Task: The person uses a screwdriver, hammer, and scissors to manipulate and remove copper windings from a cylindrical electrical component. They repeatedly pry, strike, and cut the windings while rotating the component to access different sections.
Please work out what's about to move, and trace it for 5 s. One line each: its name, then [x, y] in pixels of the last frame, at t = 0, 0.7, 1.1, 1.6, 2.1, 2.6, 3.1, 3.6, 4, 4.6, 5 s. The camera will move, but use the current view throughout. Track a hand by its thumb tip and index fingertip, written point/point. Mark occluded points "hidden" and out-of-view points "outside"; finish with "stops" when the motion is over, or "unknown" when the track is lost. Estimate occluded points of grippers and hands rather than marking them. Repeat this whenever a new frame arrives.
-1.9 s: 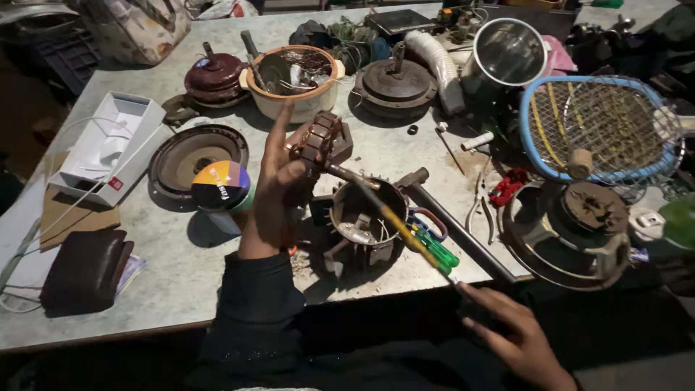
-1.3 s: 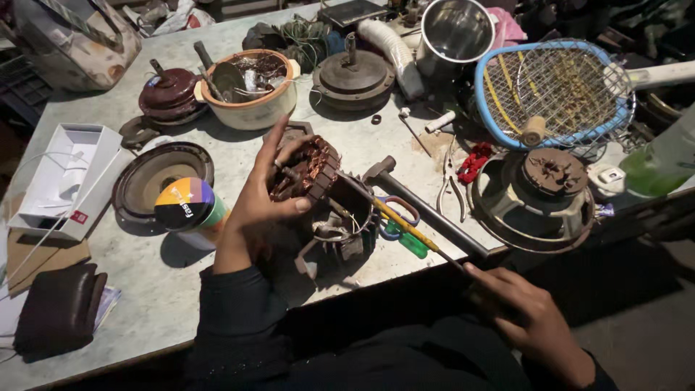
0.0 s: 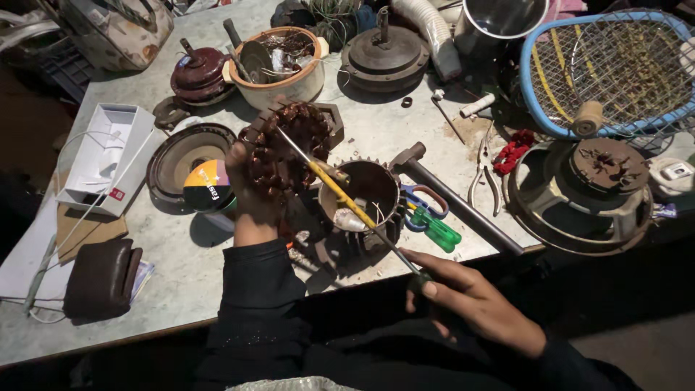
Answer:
copper-wound stator with shaft: [287, 147] [278, 145] [277, 144] [271, 140] [265, 138] [265, 138] [258, 136] [266, 146] [271, 144] [277, 136] [266, 145]
long screwdriver with yellow-sleeved shaft and green handle: [367, 222] [352, 210] [354, 197] [344, 192] [332, 193] [314, 207] [328, 184] [325, 205] [346, 189] [339, 186] [346, 203]
left hand: [238, 143]/[277, 113] [226, 136]/[261, 110] [225, 133]/[257, 107] [220, 131]/[247, 105] [200, 140]/[236, 103] [193, 152]/[236, 115] [191, 149]/[230, 106] [193, 153]/[246, 96] [207, 145]/[252, 99] [219, 138]/[261, 100] [198, 154]/[244, 100]
right hand: [427, 288]/[403, 253] [403, 274]/[385, 234] [415, 267]/[395, 218] [394, 251]/[378, 214] [394, 259]/[373, 218] [372, 269]/[354, 243] [385, 247]/[369, 214] [379, 266]/[356, 248] [391, 257]/[382, 223] [429, 237]/[416, 261] [426, 264]/[395, 248]

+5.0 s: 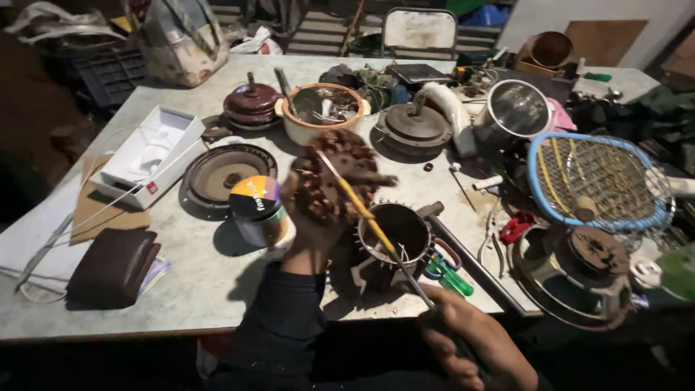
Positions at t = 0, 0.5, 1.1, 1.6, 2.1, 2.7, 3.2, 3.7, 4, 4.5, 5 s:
copper-wound stator with shaft: [339, 177] [325, 172] [350, 181] [377, 191] [389, 214] [386, 223] [390, 228] stops
long screwdriver with yellow-sleeved shaft and green handle: [384, 241] [389, 298] [473, 241] [435, 129] [391, 123] [482, 210] [509, 337] [510, 334] [509, 327] [485, 336] [442, 336]
left hand: [287, 170]/[329, 138] [265, 166]/[310, 136] [304, 165]/[356, 142] [336, 190]/[376, 156] [368, 210]/[377, 166] [387, 223]/[379, 165] [380, 206]/[385, 186] [380, 206]/[385, 187] [379, 205]/[383, 186] [395, 205]/[390, 164] [414, 206]/[391, 199]
right hand: [451, 306]/[417, 290] [426, 365]/[421, 324] [450, 313]/[462, 297] [415, 199]/[413, 186] [415, 194]/[408, 179] [502, 291]/[501, 249] outside/[571, 372] outside/[566, 360] outside/[563, 353] outside/[527, 364] outside/[460, 349]

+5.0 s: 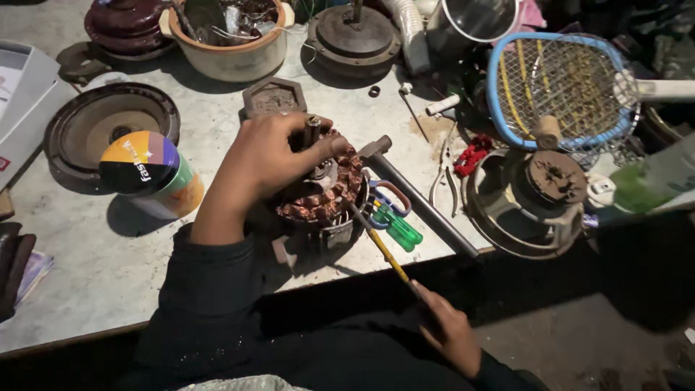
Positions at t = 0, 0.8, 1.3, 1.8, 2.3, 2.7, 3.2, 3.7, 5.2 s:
long screwdriver with yellow-sleeved shaft and green handle: [400, 273] [414, 282] [436, 276] [396, 258] [378, 260] [396, 250] [457, 191] [423, 166] [423, 166]
blue-handled scissors: [387, 202] [387, 202] [387, 202] [387, 202] [387, 202] [387, 202] [387, 202] [389, 201] [455, 261]
left hand: [344, 145]/[319, 135] [347, 142]/[336, 129] [347, 137]/[341, 124] [357, 148]/[339, 125] [355, 157]/[342, 130] [339, 137]/[342, 127] [336, 138]/[342, 128] [342, 144]/[348, 127] [312, 138]/[334, 117]
right hand: [420, 326]/[418, 284] [432, 336]/[428, 298] [491, 342]/[473, 287] [416, 300]/[421, 278] [388, 299]/[397, 291] [442, 316]/[449, 302] [487, 252]/[486, 217] [414, 207]/[406, 188] [456, 297]/[453, 257]

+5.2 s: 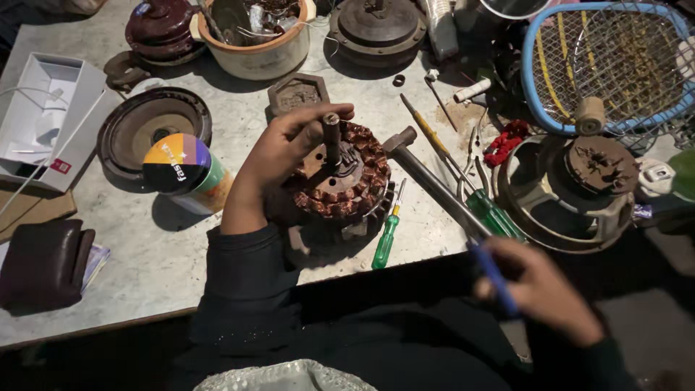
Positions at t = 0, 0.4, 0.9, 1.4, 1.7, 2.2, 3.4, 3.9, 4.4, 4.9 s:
blue-handled scissors: [481, 255] [427, 282] [423, 276] [430, 270] [427, 266] [406, 249] [394, 245] [396, 246] [398, 249] [393, 242]
left hand: [319, 131]/[347, 108] [320, 128]/[347, 112] [321, 126]/[347, 114] [314, 128]/[346, 133] [322, 137]/[346, 141] [340, 153]/[341, 155] [342, 158]/[354, 130] [342, 158]/[354, 130] [342, 159]/[353, 128] [335, 155]/[351, 124]
right hand: [480, 293]/[479, 251] [452, 326]/[426, 304] [455, 319]/[430, 307] [462, 312]/[442, 313] [448, 314]/[445, 304] [436, 293]/[414, 289] [400, 284]/[395, 280] [404, 289]/[395, 285] [402, 289]/[401, 272] [401, 283]/[381, 228]

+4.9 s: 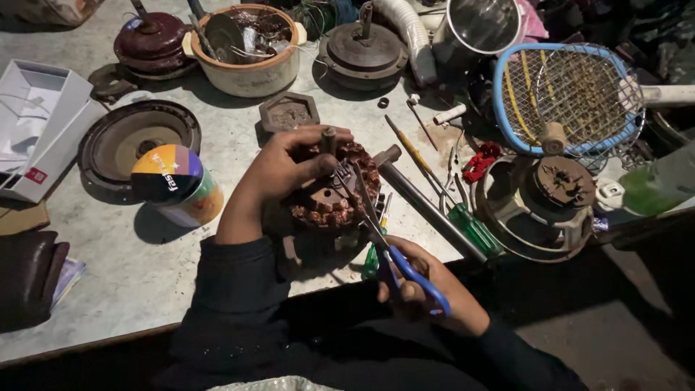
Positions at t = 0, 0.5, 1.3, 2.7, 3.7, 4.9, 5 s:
blue-handled scissors: [389, 251] [386, 258] [391, 248] [420, 304] [382, 280] [413, 293] [414, 290]
left hand: [336, 168]/[347, 142] [331, 167]/[344, 136] [246, 126]/[321, 93] [320, 141]/[342, 123] [324, 148]/[342, 127] [338, 135]/[328, 131] [337, 135]/[327, 130]
right hand: [399, 289]/[375, 239] [378, 284]/[374, 263] [413, 286]/[383, 267] [438, 351]/[410, 312] [372, 323]/[377, 275] [433, 337]/[404, 307] [433, 338]/[406, 315]

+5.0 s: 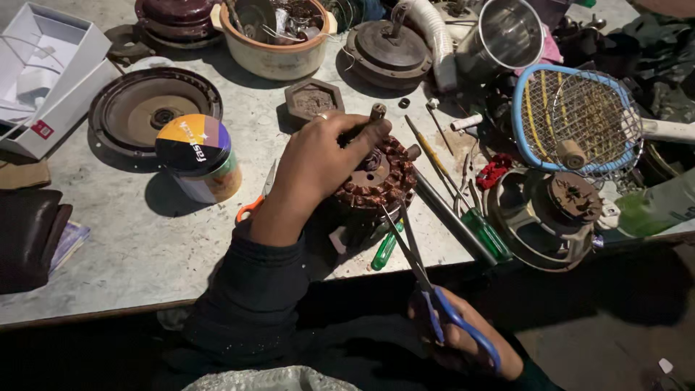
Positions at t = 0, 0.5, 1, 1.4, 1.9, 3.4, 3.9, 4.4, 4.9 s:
blue-handled scissors: [429, 289] [440, 287] [442, 287] [430, 287] [407, 275] [427, 276] [435, 271] [427, 269] [401, 277]
left hand: [386, 129]/[365, 124] [388, 132]/[365, 123] [388, 133]/[363, 127] [385, 136]/[362, 125] [380, 131]/[355, 114] [391, 154]/[368, 89] [388, 153]/[368, 98] [390, 146]/[371, 99] [385, 144]/[370, 103]
right hand: [452, 335]/[414, 313] [487, 312]/[425, 326] [495, 299]/[434, 322] [477, 307]/[418, 324] [410, 305]/[391, 281] [423, 317]/[444, 266] [466, 319]/[458, 256] [415, 314]/[430, 256] [408, 310]/[373, 289]

